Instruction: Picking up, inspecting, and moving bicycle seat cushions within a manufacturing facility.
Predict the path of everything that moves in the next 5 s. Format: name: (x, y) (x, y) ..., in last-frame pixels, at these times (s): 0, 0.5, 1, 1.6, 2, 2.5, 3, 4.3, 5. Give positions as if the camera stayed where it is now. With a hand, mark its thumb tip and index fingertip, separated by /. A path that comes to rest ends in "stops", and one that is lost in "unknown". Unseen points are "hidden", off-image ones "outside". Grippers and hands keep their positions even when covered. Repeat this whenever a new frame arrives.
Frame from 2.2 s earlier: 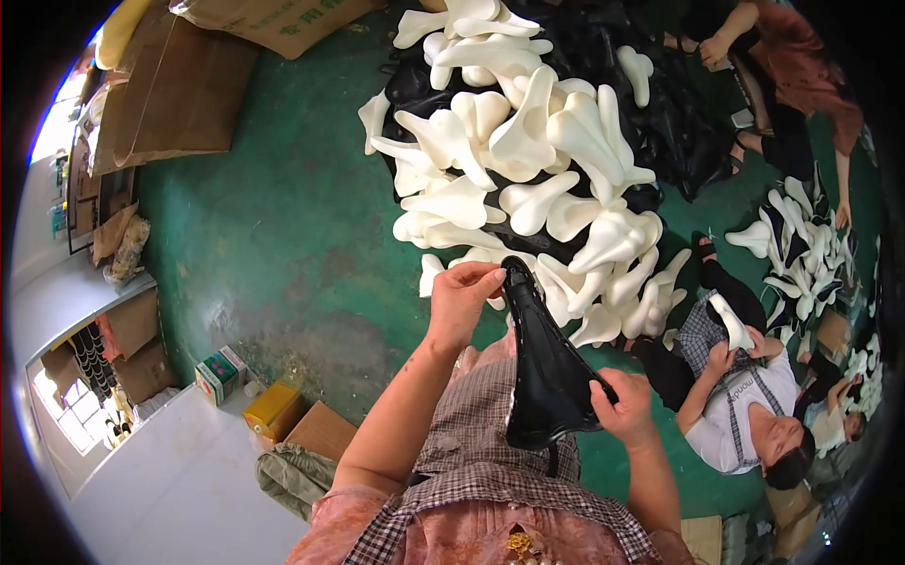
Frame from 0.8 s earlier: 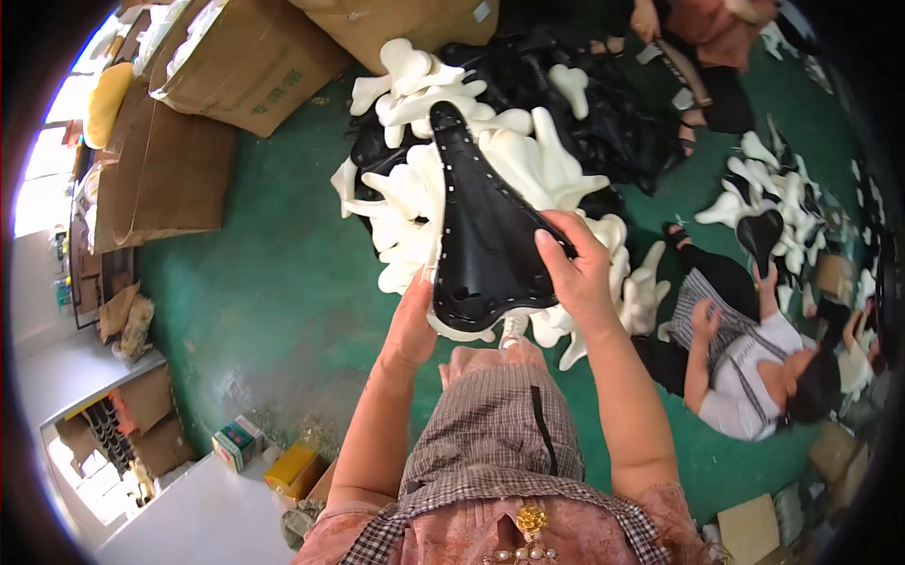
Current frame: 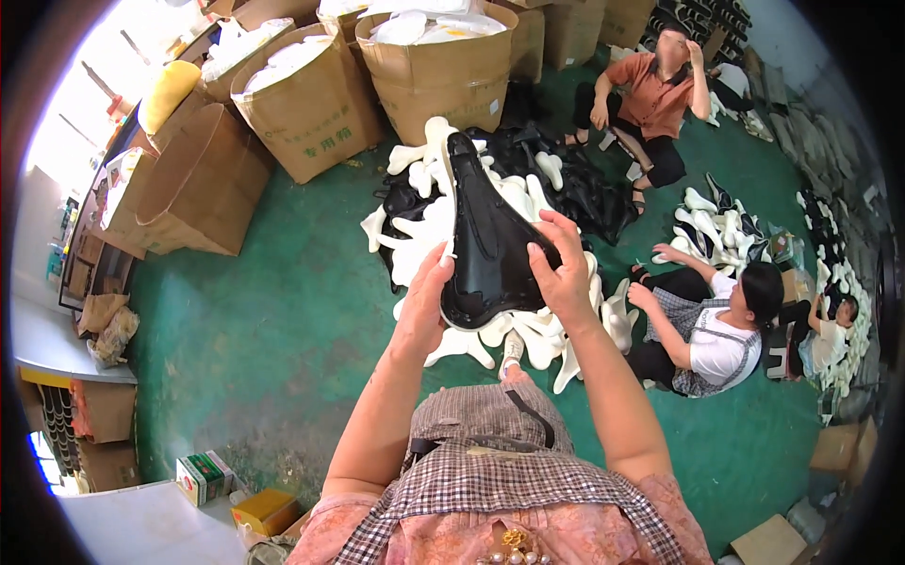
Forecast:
black plastic saddle shell: (491, 240) (526, 307) (529, 327) (479, 301) (499, 311) (586, 339) (651, 371) (233, 320) (123, 373)
white foam saddle cushion: (448, 233) (489, 335) (492, 357) (451, 351) (468, 365) (559, 384) (628, 421) (200, 306) (99, 366)
left hand: (443, 260)/(458, 243) (481, 219)/(453, 172) (490, 227)/(481, 206) (450, 276)/(445, 259) (467, 280)/(462, 261) (556, 308)/(553, 290) (631, 335)/(624, 324) (204, 324)/(199, 321) (118, 388)/(119, 389)
right hand: (533, 249)/(539, 225) (571, 318)/(576, 295) (571, 331)/(578, 311) (558, 356)/(565, 351) (551, 369)/(565, 361) (612, 407)/(620, 395) (677, 419)/(683, 418) (276, 324)/(280, 324) (188, 273)/(192, 269)

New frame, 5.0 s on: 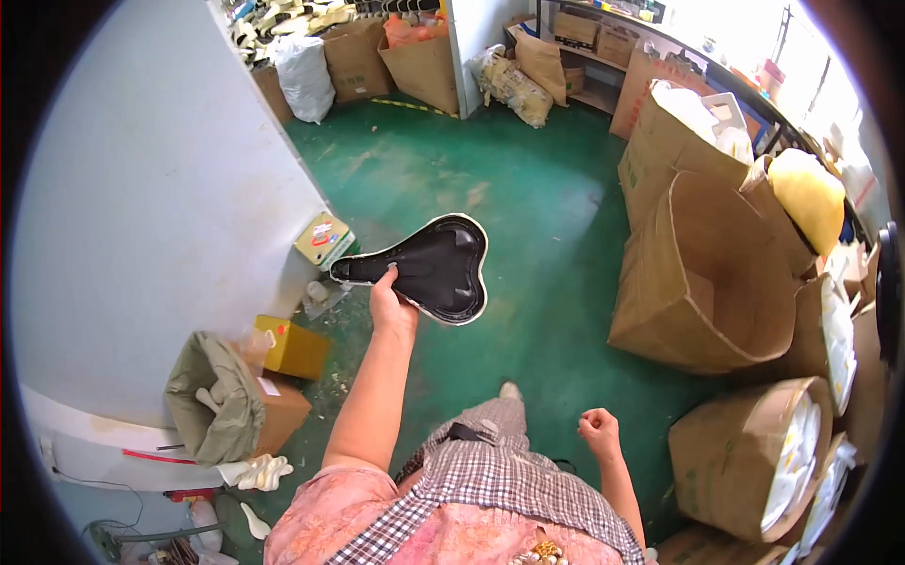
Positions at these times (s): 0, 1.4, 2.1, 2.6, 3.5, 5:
black plastic saddle shell: (428, 268) (485, 96) (523, 112) (504, 97) (494, 75) (433, 82)
white foam saddle cushion: (421, 230) (474, 86) (510, 119) (489, 96) (512, 79) (419, 84)
left hand: (397, 262)/(400, 253) (473, 103)/(466, 103) (549, 134)/(533, 139) (533, 118)/(521, 125) (496, 69)/(493, 72) (448, 90)/(444, 103)
right hand: (585, 414)/(589, 425) (486, 88)/(480, 94) (504, 101)/(494, 104) (493, 88)/(490, 95) (486, 78)/(489, 89) (430, 73)/(417, 82)

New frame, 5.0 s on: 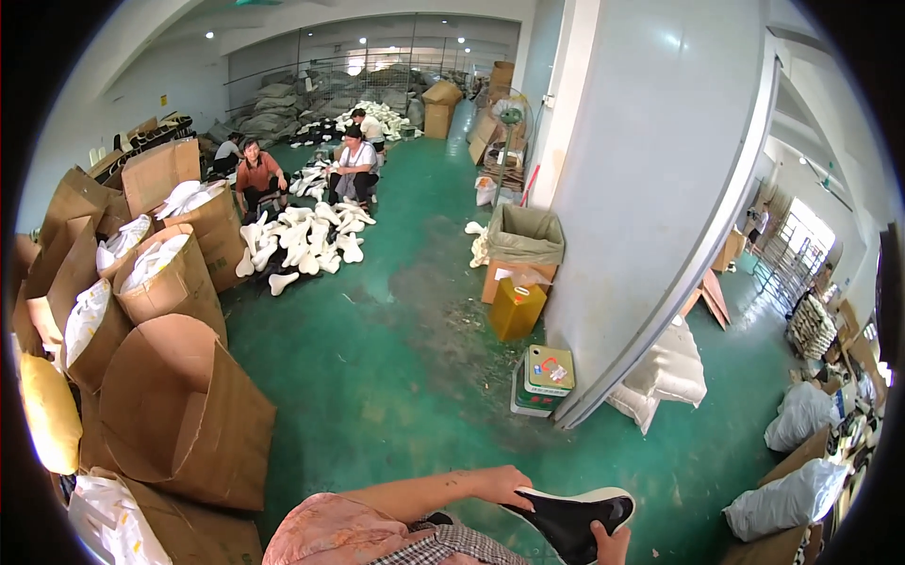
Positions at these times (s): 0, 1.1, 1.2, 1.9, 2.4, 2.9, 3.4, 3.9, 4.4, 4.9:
black plastic saddle shell: (573, 523) (619, 491) (625, 493) (696, 462) (681, 473) (743, 441) (771, 382) (782, 348) (788, 327) (804, 313)
white foam saddle cushion: (583, 494) (623, 464) (629, 465) (703, 441) (685, 448) (753, 422) (787, 372) (796, 352) (791, 321) (804, 307)
left hand: (529, 510)/(523, 498) (569, 491)/(580, 479) (575, 493)/(585, 481) (663, 465)/(665, 453) (652, 481)/(643, 475) (735, 428)/(730, 425) (773, 378)/(777, 362) (785, 354)/(784, 343) (786, 327)/(782, 323) (801, 310)/(800, 311)
right hand: (589, 524)/(604, 518) (642, 483)/(642, 469) (649, 483)/(647, 470) (710, 458)/(709, 448) (695, 460)/(692, 456) (754, 436)/(755, 432) (793, 398)/(793, 399) (787, 353)/(785, 356) (790, 326)/(789, 329) (799, 350)/(800, 350)

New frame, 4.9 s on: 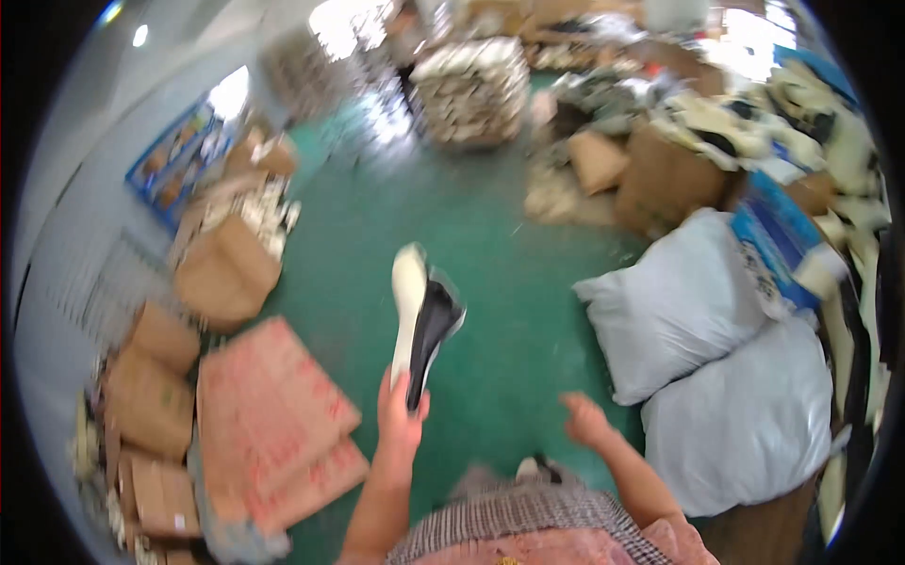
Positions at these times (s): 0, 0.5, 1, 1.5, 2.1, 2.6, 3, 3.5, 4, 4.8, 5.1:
black plastic saddle shell: (433, 325) (480, 119) (509, 63) (523, 39) (538, 41) hidden hidden hidden hidden hidden hidden
white foam saddle cushion: (407, 299) (460, 110) (523, 83) (512, 33) (531, 38) (584, 95) stops
white foam bicycle saddle: hidden hidden (567, 87) (567, 87) (567, 87) (567, 87) (567, 87) (565, 92) (567, 92) (561, 73) (554, 60)
left hand: (406, 367)/(411, 359) (458, 142)/(478, 145) (512, 93)/(506, 92) (515, 46)/(525, 49) (535, 44)/(533, 45) (535, 60)/(535, 62) (540, 75)/(540, 78) (574, 87)/(575, 89) (575, 89)/(577, 91) (556, 70)/(555, 70) (547, 60)/(546, 61)
right hand: (561, 415)/(563, 407) (516, 163)/(515, 159) (516, 94)/(515, 95) (551, 72)/(550, 73) (538, 48)/(539, 49) (594, 92)/(597, 96) (573, 92)/(577, 94) (569, 92)/(571, 92) (572, 90)/(573, 88) (561, 73)/(562, 72) (553, 61)/(554, 59)

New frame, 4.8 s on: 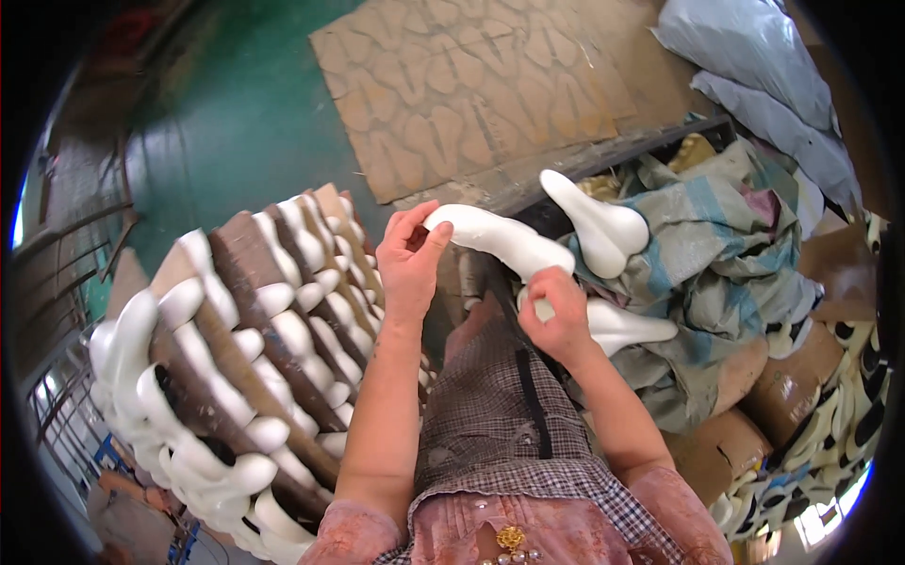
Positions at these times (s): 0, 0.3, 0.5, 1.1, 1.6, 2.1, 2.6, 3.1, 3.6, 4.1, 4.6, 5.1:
white foam bicycle saddle: (502, 240) (436, 237) (412, 255) (411, 265) (418, 246) (436, 250) (403, 260) (424, 259) (392, 255) (393, 253) (434, 250) (546, 250)
left hand: (453, 230)/(443, 208) (367, 248)/(352, 226) (355, 265)/(334, 243) (356, 278)/(331, 259) (345, 295)/(322, 272) (356, 300)/(324, 276) (393, 312)/(344, 296) (377, 304)/(337, 284) (391, 303)/(347, 289) (387, 296)/(346, 282) (368, 289)/(346, 269) (486, 237)/(493, 217)
right hand: (522, 306)/(532, 307) (448, 290)/(447, 271) (415, 263)/(411, 245) (412, 285)/(427, 288) (406, 263)/(416, 279) (412, 282)/(421, 276) (424, 291)/(429, 286) (445, 269)/(444, 267) (418, 283)/(428, 284) (417, 276)/(426, 279) (497, 265)/(499, 266) (579, 362)/(573, 374)

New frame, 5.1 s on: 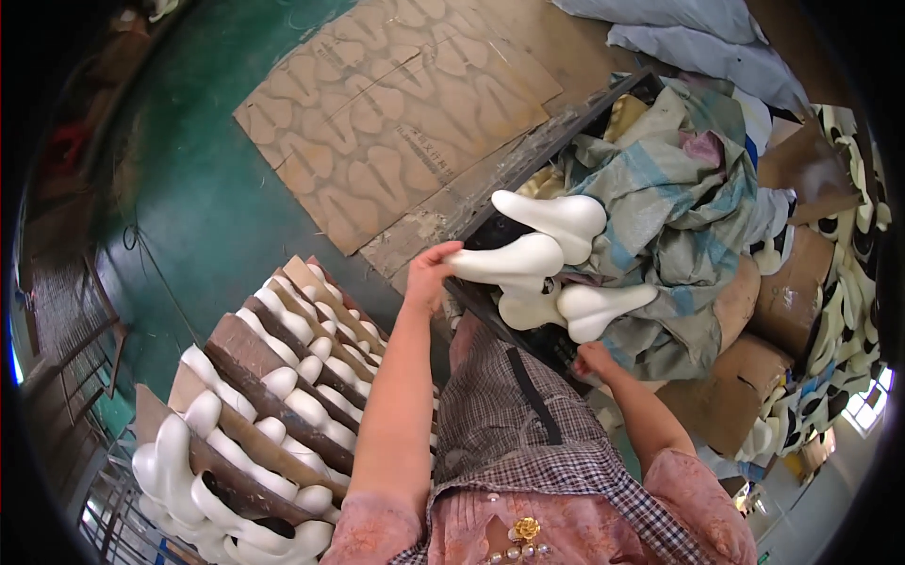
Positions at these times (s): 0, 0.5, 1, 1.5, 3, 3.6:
white foam bicycle saddle: (512, 261) (477, 261) hidden hidden hidden hidden
left hand: (456, 266)/(456, 245) (216, 224)/(227, 228) (97, 207)/(100, 200) outside unknown
right hand: (577, 348)/(575, 360) (485, 233)/(485, 251) outside outside unknown

